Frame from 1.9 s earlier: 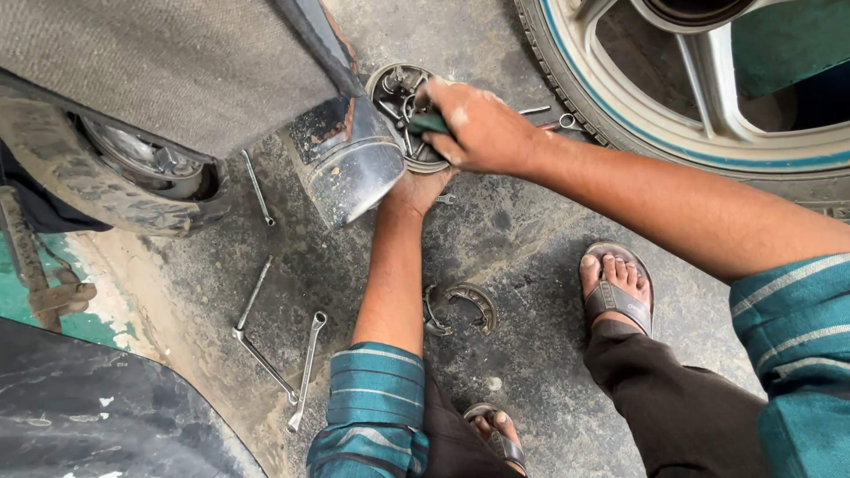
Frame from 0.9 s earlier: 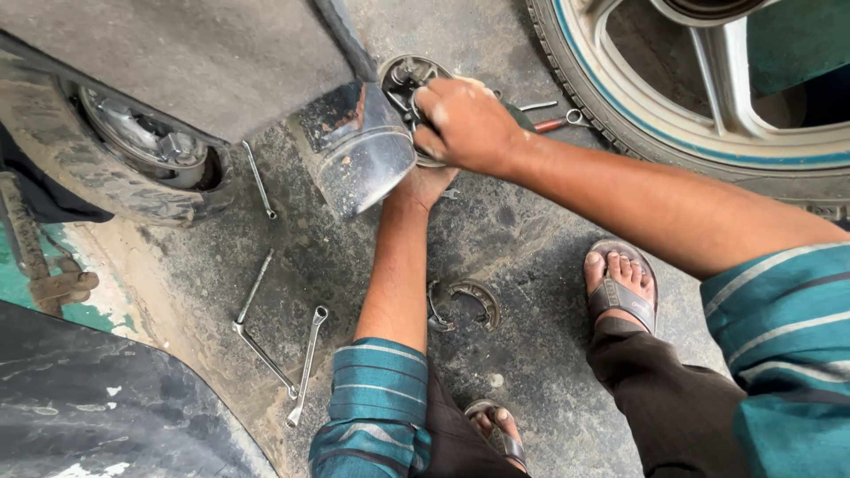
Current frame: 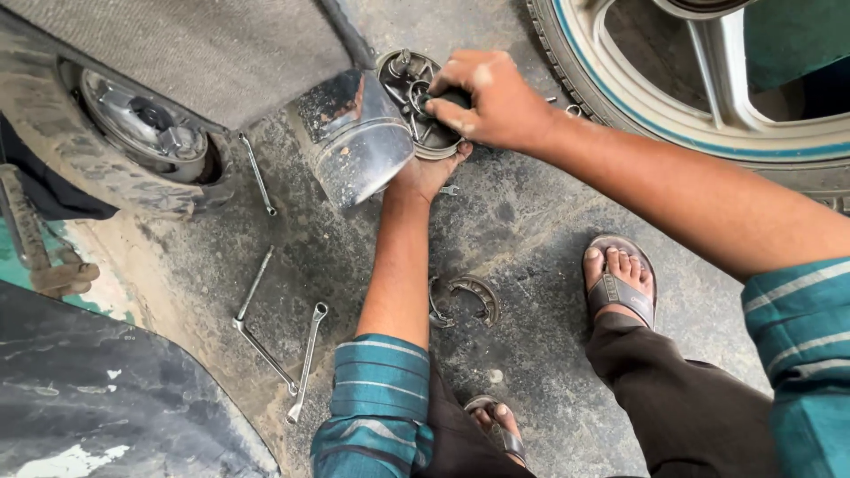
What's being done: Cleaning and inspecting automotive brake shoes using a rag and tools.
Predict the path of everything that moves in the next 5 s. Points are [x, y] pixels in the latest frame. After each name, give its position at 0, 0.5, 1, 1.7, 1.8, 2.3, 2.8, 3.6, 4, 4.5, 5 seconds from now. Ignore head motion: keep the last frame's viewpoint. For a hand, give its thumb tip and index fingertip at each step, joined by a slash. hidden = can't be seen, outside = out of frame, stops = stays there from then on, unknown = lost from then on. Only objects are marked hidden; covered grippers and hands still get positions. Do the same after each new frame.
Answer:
dark green rag: [454, 102] [432, 109] [408, 80] [459, 94] [467, 96] [502, 105] [465, 138] [494, 111] [494, 103] [479, 135] [439, 136]
right hand: [430, 106]/[439, 89] [407, 91]/[413, 81] [414, 114]/[413, 101] [423, 137]/[414, 115] [426, 142]/[412, 120] [431, 129]/[416, 114] [453, 116]/[445, 111] [449, 158]/[426, 144] [455, 159]/[445, 156] [501, 124]/[507, 126] [458, 129]/[436, 111]

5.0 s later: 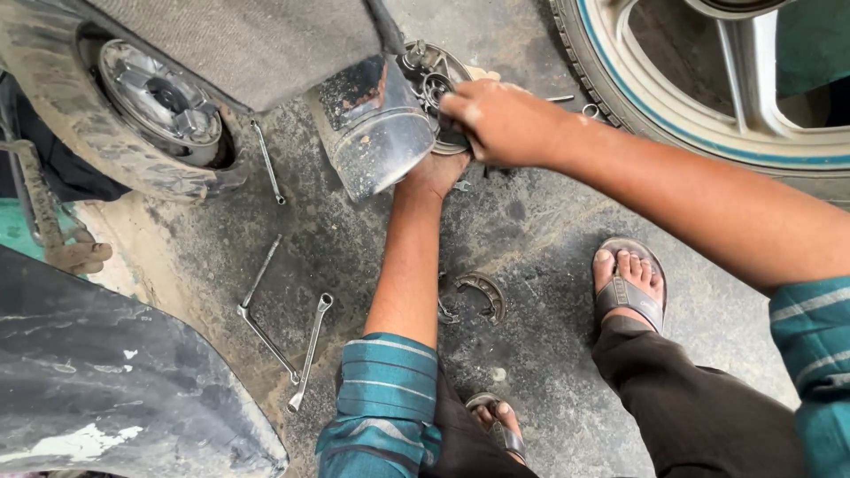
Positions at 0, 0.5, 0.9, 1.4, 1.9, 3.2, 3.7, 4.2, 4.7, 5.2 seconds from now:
dark green rag: [458, 133] [491, 145] [499, 128] [510, 106] [524, 109] [515, 122] [514, 130] [511, 129] [507, 126] [510, 133]
left hand: [408, 117]/[440, 106] [404, 101]/[449, 83] [404, 100]/[446, 82] [407, 102]/[438, 87] [430, 112]/[460, 104] [394, 100]/[452, 91] [398, 105]/[448, 92] [400, 108]/[447, 100] [392, 104]/[445, 92] [396, 109]/[441, 98]
right hand: [479, 127]/[457, 108] [464, 131]/[465, 111] [472, 157]/[455, 129] [483, 156]/[458, 129] [510, 81]/[510, 92] [519, 89]/[493, 97] [484, 94]/[460, 75] [506, 116]/[480, 114] [468, 91]/[449, 75] [472, 112]/[459, 99]

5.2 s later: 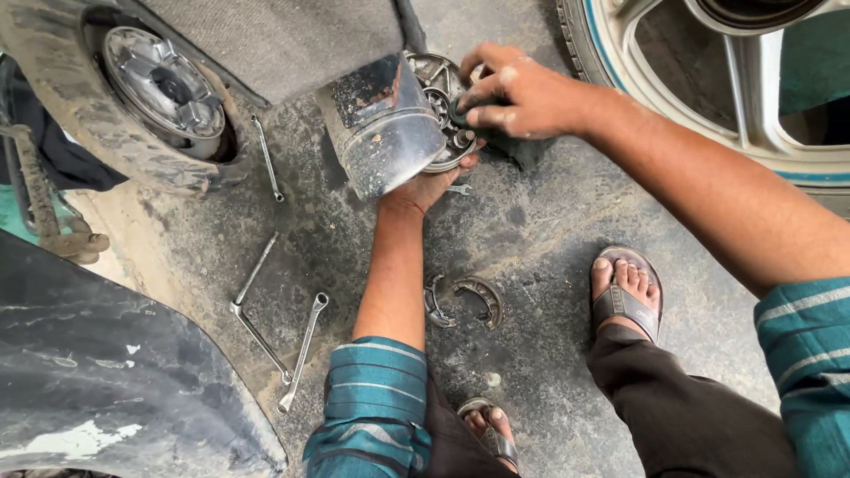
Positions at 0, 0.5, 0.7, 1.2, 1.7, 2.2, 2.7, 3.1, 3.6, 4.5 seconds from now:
dark green rag: [514, 142] [514, 149] [511, 155] [518, 159] [522, 121] [509, 149] [510, 141] [518, 138] [517, 143] [509, 125]
right hand: [477, 120]/[464, 106] [472, 117]/[471, 99] [482, 128]/[462, 113] [480, 136]/[460, 117] [538, 77]/[523, 79] [473, 123]/[462, 106] [459, 77]/[448, 61] [461, 86]/[442, 79] [461, 89]/[446, 76] [446, 87]/[454, 71]

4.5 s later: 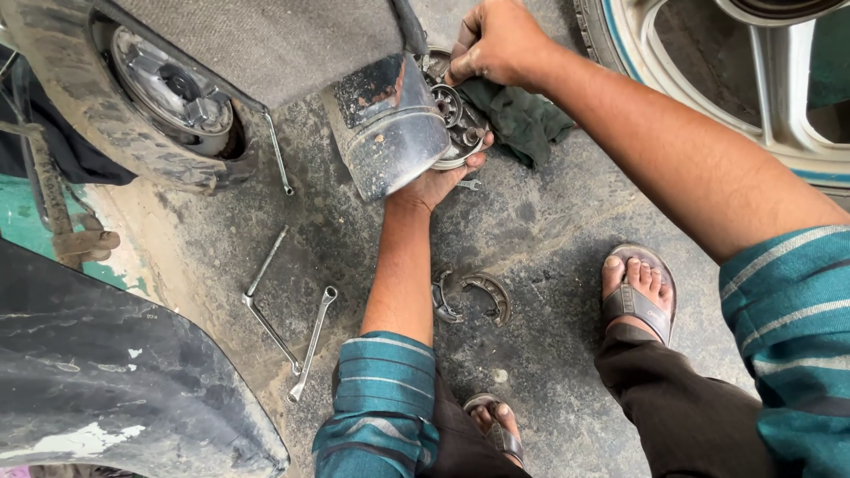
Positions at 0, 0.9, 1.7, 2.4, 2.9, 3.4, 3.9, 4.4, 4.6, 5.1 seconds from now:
round metal brake backing plate: [444, 109] [450, 103] [455, 98] [455, 96] [456, 90] [460, 89] [459, 90] [449, 98] [454, 94] [453, 92]
dark green rag: [518, 119] [522, 128] [535, 124] [534, 106] [535, 100] [540, 114] [538, 110] [559, 71] [535, 83] [516, 102]
left hand: [407, 102]/[453, 100] [417, 99]/[465, 99] [406, 88]/[469, 78] [414, 77]/[487, 76] [421, 83]/[484, 77] [425, 88]/[478, 77] [428, 85]/[485, 80] [414, 94]/[471, 86] [416, 89]/[473, 81] [410, 96]/[459, 79]
right hand: [454, 81]/[462, 64] [462, 65]/[482, 52] [445, 51]/[439, 28] [484, 59]/[443, 50] [510, 36]/[479, 8] [446, 35]/[445, 19] [458, 35]/[478, 21] [543, 13]/[564, 11] [507, 44]/[516, 31] [510, 108]/[497, 75]

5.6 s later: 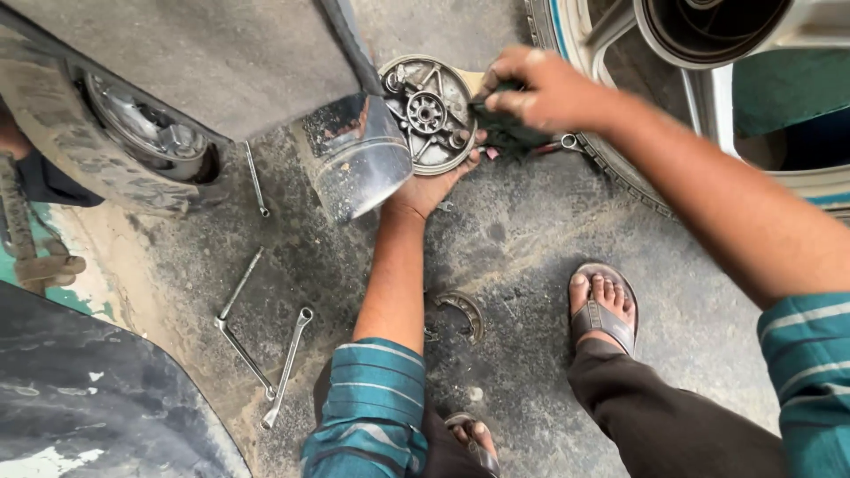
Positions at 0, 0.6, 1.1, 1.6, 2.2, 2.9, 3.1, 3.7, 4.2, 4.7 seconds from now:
dark green rag: [507, 123] [453, 133] [468, 113] [484, 92] [446, 93] [438, 82] [441, 94] [480, 102] [488, 136] [428, 66]
left hand: [395, 115]/[450, 103] [386, 109]/[438, 91] [381, 115]/[435, 95] [394, 114]/[443, 101] [381, 123]/[432, 104] [388, 119]/[428, 102] [386, 128]/[443, 134] [384, 117]/[419, 101] [385, 116]/[437, 108] [382, 125]/[418, 113]
right hand: [494, 116]/[492, 109] [453, 145]/[457, 129] [453, 132]/[465, 127] [480, 21]/[487, 38] [438, 143]/[444, 129] [430, 139]/[443, 127] [428, 155]/[437, 147] [418, 127]/[434, 118] [449, 111]/[450, 88] [433, 132]/[403, 105]

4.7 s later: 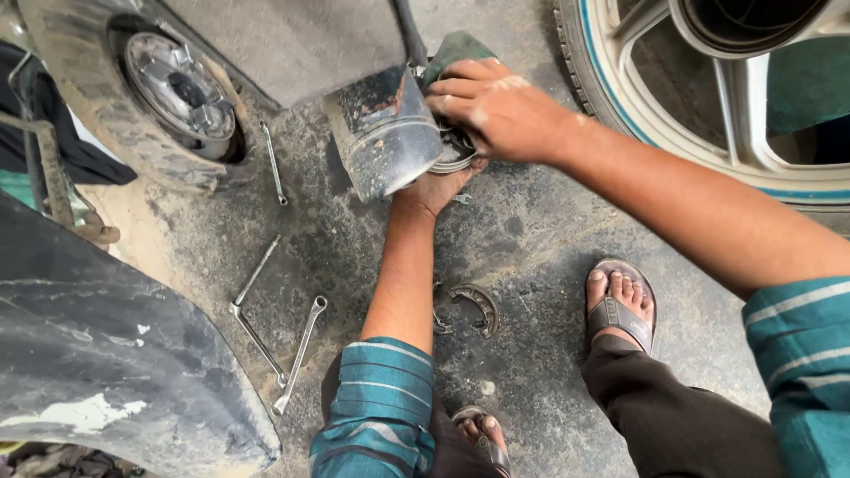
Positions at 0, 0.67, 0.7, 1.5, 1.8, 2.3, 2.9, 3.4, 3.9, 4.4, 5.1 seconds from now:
dark green rag: [460, 60] [468, 79] [467, 80] [501, 111] [527, 100] [537, 113] [495, 115] [521, 131] [510, 143] [524, 135] [459, 113]
left hand: [407, 120]/[443, 109] [409, 117]/[451, 109] [409, 117]/[451, 110] [417, 105]/[466, 96] [421, 103]/[469, 93] [411, 102]/[467, 90] [422, 110]/[463, 100] [419, 104]/[464, 98] [416, 109]/[462, 104] [420, 121]/[462, 114] [417, 122]/[449, 114]
right hand: [461, 125]/[433, 98] [478, 130]/[444, 86] [477, 129]/[446, 84] [493, 102]/[460, 68] [546, 65]/[516, 42] [520, 67]/[549, 81] [459, 88]/[449, 66] [444, 92]/[456, 69] [462, 106]/[479, 98] [483, 123]/[498, 135] [477, 131]/[435, 100]

